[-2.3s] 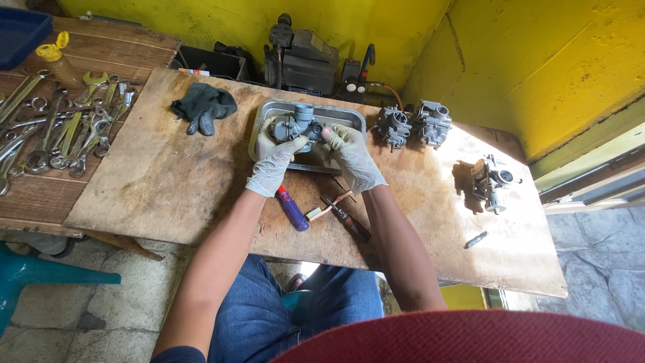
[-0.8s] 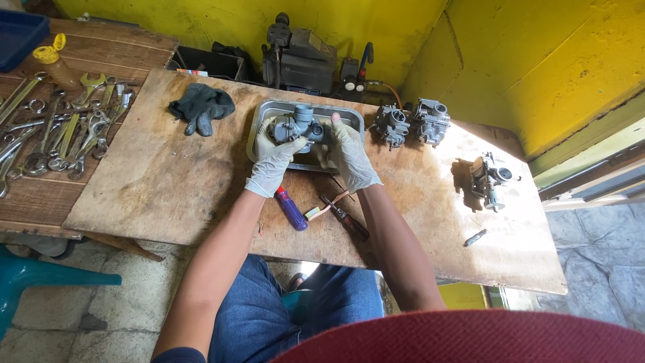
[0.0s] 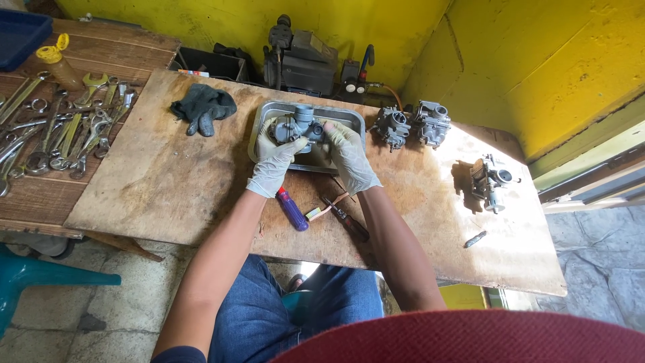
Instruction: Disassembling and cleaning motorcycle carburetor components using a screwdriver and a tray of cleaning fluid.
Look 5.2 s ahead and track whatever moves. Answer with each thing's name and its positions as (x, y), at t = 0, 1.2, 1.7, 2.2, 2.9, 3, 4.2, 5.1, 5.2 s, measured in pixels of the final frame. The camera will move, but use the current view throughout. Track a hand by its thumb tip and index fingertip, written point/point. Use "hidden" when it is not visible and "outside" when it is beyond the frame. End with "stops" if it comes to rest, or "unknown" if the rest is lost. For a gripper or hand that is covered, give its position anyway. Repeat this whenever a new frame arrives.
metal carburetor cap ring: (326, 132) (329, 136) (329, 134) (329, 135) (326, 133) (330, 135) (339, 131) (371, 128) (371, 128)
left hand: (314, 136)/(293, 125) (315, 139)/(288, 120) (299, 121)/(282, 119) (317, 145)/(290, 119) (313, 137)/(288, 118) (314, 139)/(290, 119) (308, 140)/(279, 116) (308, 129)/(291, 125) (306, 127)/(291, 128)
right hand: (321, 117)/(318, 132) (324, 121)/(320, 139) (322, 123)/(316, 122) (323, 124)/(318, 125) (321, 127)/(322, 129) (329, 117)/(322, 136) (339, 118)/(336, 116) (338, 129)/(350, 122) (337, 128)/(350, 122)

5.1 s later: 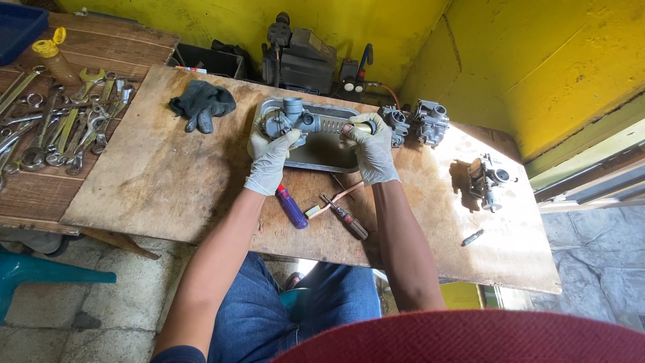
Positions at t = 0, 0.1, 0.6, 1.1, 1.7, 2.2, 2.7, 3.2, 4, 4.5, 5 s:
grey carburetor body: (288, 121) (287, 122) (283, 118) (285, 118) (285, 118) (287, 120) (287, 122) (288, 122) (295, 124) (302, 129) (306, 133)
long coil spring: (332, 126) (332, 127) (335, 122) (315, 149) (314, 155) (314, 155) (314, 155) (314, 155) hidden hidden hidden
brass throttle slide with needle: (361, 128) (361, 129) (377, 126) (354, 137) (368, 128) (342, 150) (340, 151) (340, 151) hidden hidden hidden
metal carburetor cap ring: (372, 126) (372, 127) (387, 124) (361, 133) (376, 126) (348, 129) (350, 124) (344, 125) hidden hidden hidden
left hand: (309, 126)/(292, 122) (307, 124)/(292, 125) (299, 119)/(288, 121) (303, 122)/(290, 124) (304, 122)/(288, 119) (300, 118)/(286, 118) (301, 119)/(287, 117) (305, 122)/(289, 117) (309, 130)/(287, 117) (312, 147)/(282, 109) (316, 150)/(284, 115)
right hand: (338, 126)/(351, 120) (338, 126)/(351, 120) (357, 124)/(368, 120) (332, 140)/(343, 136) (345, 129)/(355, 127) (333, 128)/(332, 131) (340, 132)/(344, 122) (365, 119)/(364, 115) (319, 136)/(325, 111) (328, 139)/(324, 109) (331, 135)/(325, 107)

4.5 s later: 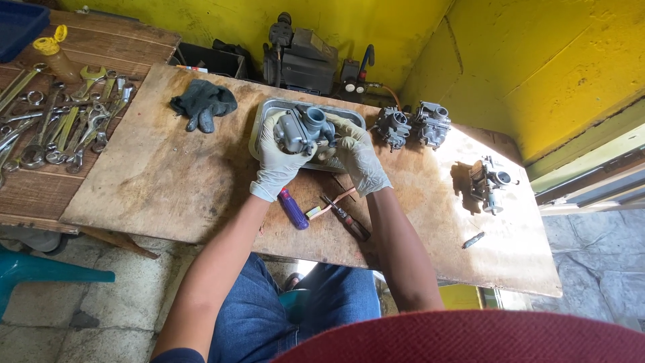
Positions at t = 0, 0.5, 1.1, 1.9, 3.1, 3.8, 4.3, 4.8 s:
grey carburetor body: (304, 130) (309, 134) (309, 138) (308, 139) (313, 145) (311, 144) (312, 146) (316, 150)
left hand: (314, 148)/(284, 109) (319, 151)/(287, 115) (322, 139)/(292, 112) (315, 139)/(293, 114) (304, 138)/(299, 129) (295, 139)/(294, 128) (298, 139)/(297, 130) (306, 144)/(306, 137)
right hand: (331, 140)/(328, 109) (334, 136)/(329, 108) (328, 133)/(333, 108) (327, 134)/(334, 110) (331, 140)/(330, 117) (330, 132)/(330, 113) (331, 132)/(330, 113) (329, 125)/(323, 142)

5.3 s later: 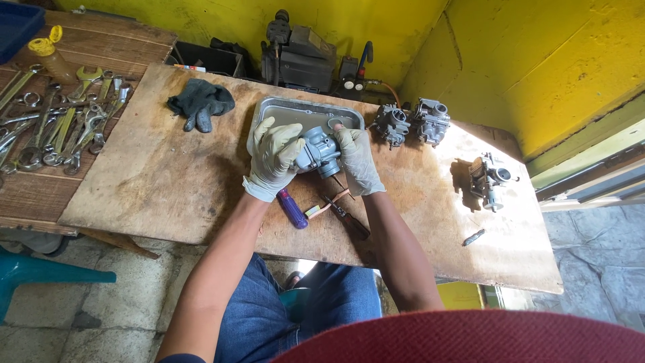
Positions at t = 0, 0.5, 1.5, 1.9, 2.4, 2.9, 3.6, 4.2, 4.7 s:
grey carburetor body: (319, 151) (317, 147) (305, 154) (308, 149) (303, 134) (313, 140) (314, 149) (319, 176) (315, 185)
left hand: (310, 150)/(304, 139) (296, 134)/(279, 107) (315, 154)/(299, 146) (302, 132)/(295, 142) (289, 132)/(289, 129) (302, 142)/(296, 135) (289, 132)/(292, 122) (260, 118)/(260, 111) (244, 109)/(244, 108)
right hand: (330, 123)/(332, 151) (350, 131)/(348, 148) (311, 166)/(332, 155) (309, 162)/(327, 148) (321, 133)/(330, 126) (336, 140)/(342, 133) (330, 154)/(339, 133) (334, 183)/(343, 161) (333, 192)/(339, 170)

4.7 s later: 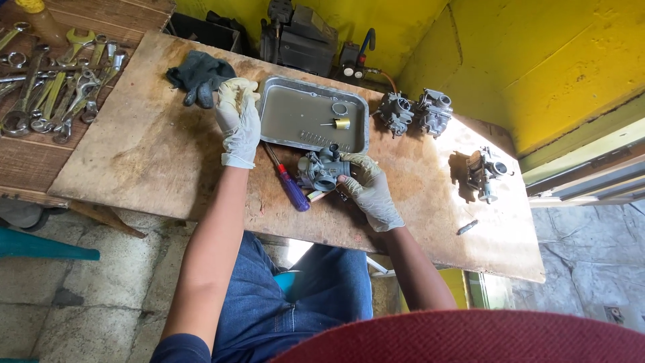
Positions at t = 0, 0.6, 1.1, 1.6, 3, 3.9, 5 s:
purple screwdriver handle: (295, 195) (295, 195) (295, 195) (295, 195) (282, 197) (270, 232) (315, 279)
screwdriver shaft with red collar: (281, 169) (281, 169) (281, 169) (281, 169) (275, 169) (265, 179) (304, 266)
left hand: (250, 87)/(251, 85) (258, 105)/(258, 101) (262, 136)/(260, 128) (259, 146)/(256, 136) (283, 166)/(271, 165) (276, 190)/(263, 196) (299, 255)/(301, 259)
right hand: (337, 177)/(344, 155) (337, 195)/(346, 170) (337, 190)/(344, 165) (338, 185)/(344, 163) (368, 171)/(367, 162) (360, 253)/(357, 241) (297, 275)/(293, 263)

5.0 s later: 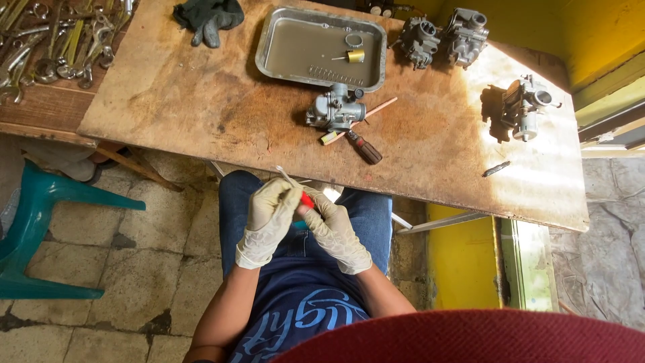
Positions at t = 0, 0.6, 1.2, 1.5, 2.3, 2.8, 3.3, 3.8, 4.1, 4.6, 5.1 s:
purple screwdriver handle: (316, 213) (326, 211) (339, 200) (335, 210) (319, 217) (319, 219) (320, 217) (326, 217) (330, 216) stops
screwdriver shaft with red collar: (304, 199) (282, 190) (303, 204) (290, 214) (294, 217) (299, 217) (304, 216) (306, 219) (307, 207) (316, 203) (312, 207)
left hand: (298, 187)/(301, 191) (274, 178)/(277, 178) (300, 203)/(299, 213) (303, 215)/(306, 206) (305, 222)/(312, 197) (307, 216)/(323, 190) (306, 218)/(331, 176) (315, 225)/(339, 171) (286, 198)/(285, 155) (294, 204)/(280, 176) (312, 215)/(307, 196)
right hand: (295, 206)/(293, 195) (310, 217)/(313, 198) (325, 206)/(331, 190) (325, 214)/(326, 204) (305, 219)/(309, 213) (309, 219)/(309, 213) (313, 214)/(311, 211) (309, 217)/(308, 212) (313, 212)/(313, 206) (321, 212)/(322, 205) (320, 213)/(322, 206)

